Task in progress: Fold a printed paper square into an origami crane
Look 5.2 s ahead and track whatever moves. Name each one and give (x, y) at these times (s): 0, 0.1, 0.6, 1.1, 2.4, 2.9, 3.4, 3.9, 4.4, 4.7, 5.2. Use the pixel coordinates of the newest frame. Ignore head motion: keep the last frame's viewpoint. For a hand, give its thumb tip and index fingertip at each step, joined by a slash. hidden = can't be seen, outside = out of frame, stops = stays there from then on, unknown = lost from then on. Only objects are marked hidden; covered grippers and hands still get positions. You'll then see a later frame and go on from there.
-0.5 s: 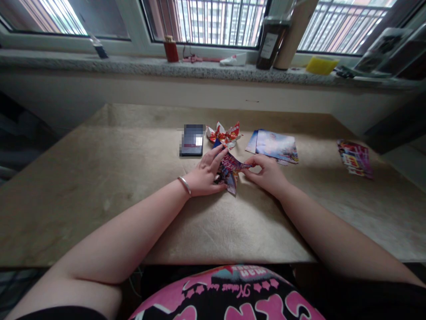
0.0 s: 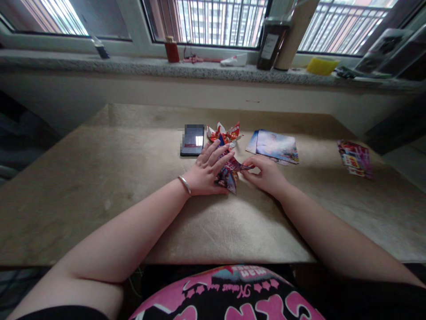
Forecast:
blue and red printed paper square: (230, 169) (230, 169) (231, 171) (232, 172) (231, 164) (232, 165) (232, 159) (233, 157) (235, 157) (235, 158) (235, 162)
left hand: (228, 193)/(234, 154) (229, 192)/(234, 155) (228, 183)/(240, 161) (228, 192)/(240, 158) (228, 171)/(228, 163) (231, 170)/(231, 164) (233, 167)/(229, 167) (233, 168)/(230, 167) (231, 166)/(229, 166) (232, 167)/(228, 168) (229, 169)/(227, 170)
right hand: (242, 171)/(243, 171) (242, 171)/(243, 170) (242, 170)/(240, 168) (243, 161)/(245, 164) (239, 172)/(235, 164) (240, 169)/(236, 168) (240, 170)/(237, 168) (240, 169)/(238, 169) (242, 168)/(239, 169) (242, 168)/(239, 167) (243, 169)/(241, 170)

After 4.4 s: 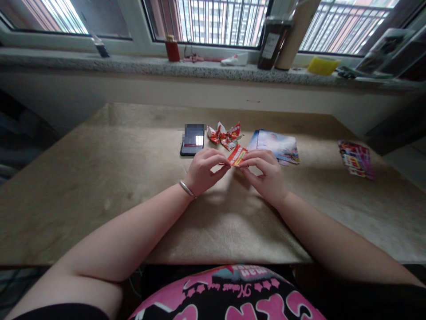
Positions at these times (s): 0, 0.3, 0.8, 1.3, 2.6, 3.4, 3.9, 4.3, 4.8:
left hand: (232, 166)/(229, 166) (232, 167)/(228, 168) (230, 169)/(228, 170) (234, 171)/(232, 171) (233, 172)/(230, 175) (230, 170)/(228, 173) (231, 170)/(229, 168) (221, 161)/(225, 161) (224, 166)/(224, 166)

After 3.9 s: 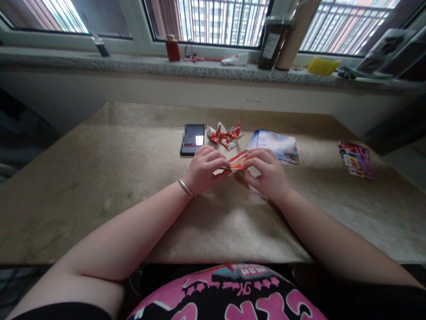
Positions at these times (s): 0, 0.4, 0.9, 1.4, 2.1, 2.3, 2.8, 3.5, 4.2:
left hand: (231, 170)/(228, 168) (220, 160)/(225, 161) (223, 165)/(224, 166) (225, 178)/(233, 175) (216, 167)/(221, 164) (214, 168)/(218, 167) (222, 174)/(214, 174) (226, 182)/(234, 168) (227, 185)/(238, 174)
right hand: (246, 170)/(243, 170) (247, 168)/(246, 169) (243, 168)/(241, 167) (246, 164)/(240, 159) (245, 171)/(243, 171) (246, 174)/(243, 176) (247, 176)/(244, 179) (248, 176)/(243, 178) (245, 171)/(242, 171)

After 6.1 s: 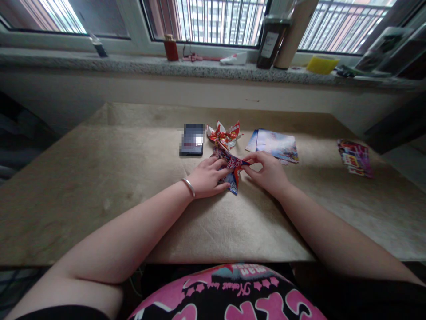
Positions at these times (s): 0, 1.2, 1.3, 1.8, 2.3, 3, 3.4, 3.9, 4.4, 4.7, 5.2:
left hand: (231, 185)/(233, 170) (222, 180)/(235, 152) (224, 182)/(235, 152) (228, 182)/(233, 148) (226, 183)/(237, 151) (232, 171)/(231, 159) (234, 174)/(234, 161) (234, 168)/(231, 163) (232, 169)/(232, 165) (230, 166)/(232, 164) (231, 165)/(229, 163)
right hand: (245, 166)/(245, 162) (245, 165)/(246, 163) (244, 165)/(246, 162) (246, 162)/(246, 162) (240, 171)/(236, 170) (240, 172)/(236, 160) (239, 169)/(236, 164) (240, 169)/(236, 166) (242, 169)/(237, 164) (242, 167)/(241, 166) (243, 167)/(241, 165)

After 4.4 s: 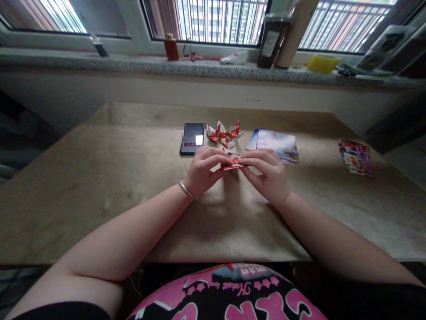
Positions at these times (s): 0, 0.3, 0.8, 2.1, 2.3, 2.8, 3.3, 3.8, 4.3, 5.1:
left hand: (232, 169)/(232, 165) (230, 166)/(232, 164) (231, 164)/(229, 163) (229, 166)/(228, 166) (232, 168)/(231, 169) (232, 170)/(230, 173) (232, 172)/(229, 175) (229, 168)/(224, 172) (231, 170)/(229, 172) (232, 171)/(229, 173)
right hand: (242, 169)/(237, 164) (242, 167)/(241, 165) (243, 167)/(241, 165) (244, 166)/(242, 168) (241, 169)/(238, 170) (238, 171)/(236, 174) (240, 174)/(238, 175) (247, 167)/(246, 167) (240, 170)/(239, 172) (241, 171)/(239, 172)

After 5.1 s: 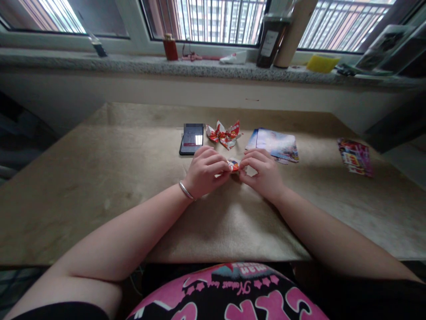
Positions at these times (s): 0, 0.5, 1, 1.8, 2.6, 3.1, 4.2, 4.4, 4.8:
blue and red printed paper square: (234, 165) (234, 166) (231, 161) (231, 151) (233, 155) (226, 151) (228, 159) stops
left hand: (232, 170)/(229, 173) (231, 170)/(228, 173) (227, 164)/(223, 166) (223, 164)/(224, 164) (220, 162)/(220, 147) (225, 167)/(239, 163) (227, 182)/(233, 174) (226, 184)/(233, 174) (224, 187)/(233, 174)
right hand: (241, 170)/(239, 171) (241, 169)/(240, 172) (245, 165)/(244, 166) (245, 157)/(243, 163) (246, 156)/(248, 154) (247, 157)/(247, 149) (245, 162)/(241, 158) (243, 162)/(240, 157) (244, 169)/(241, 160)

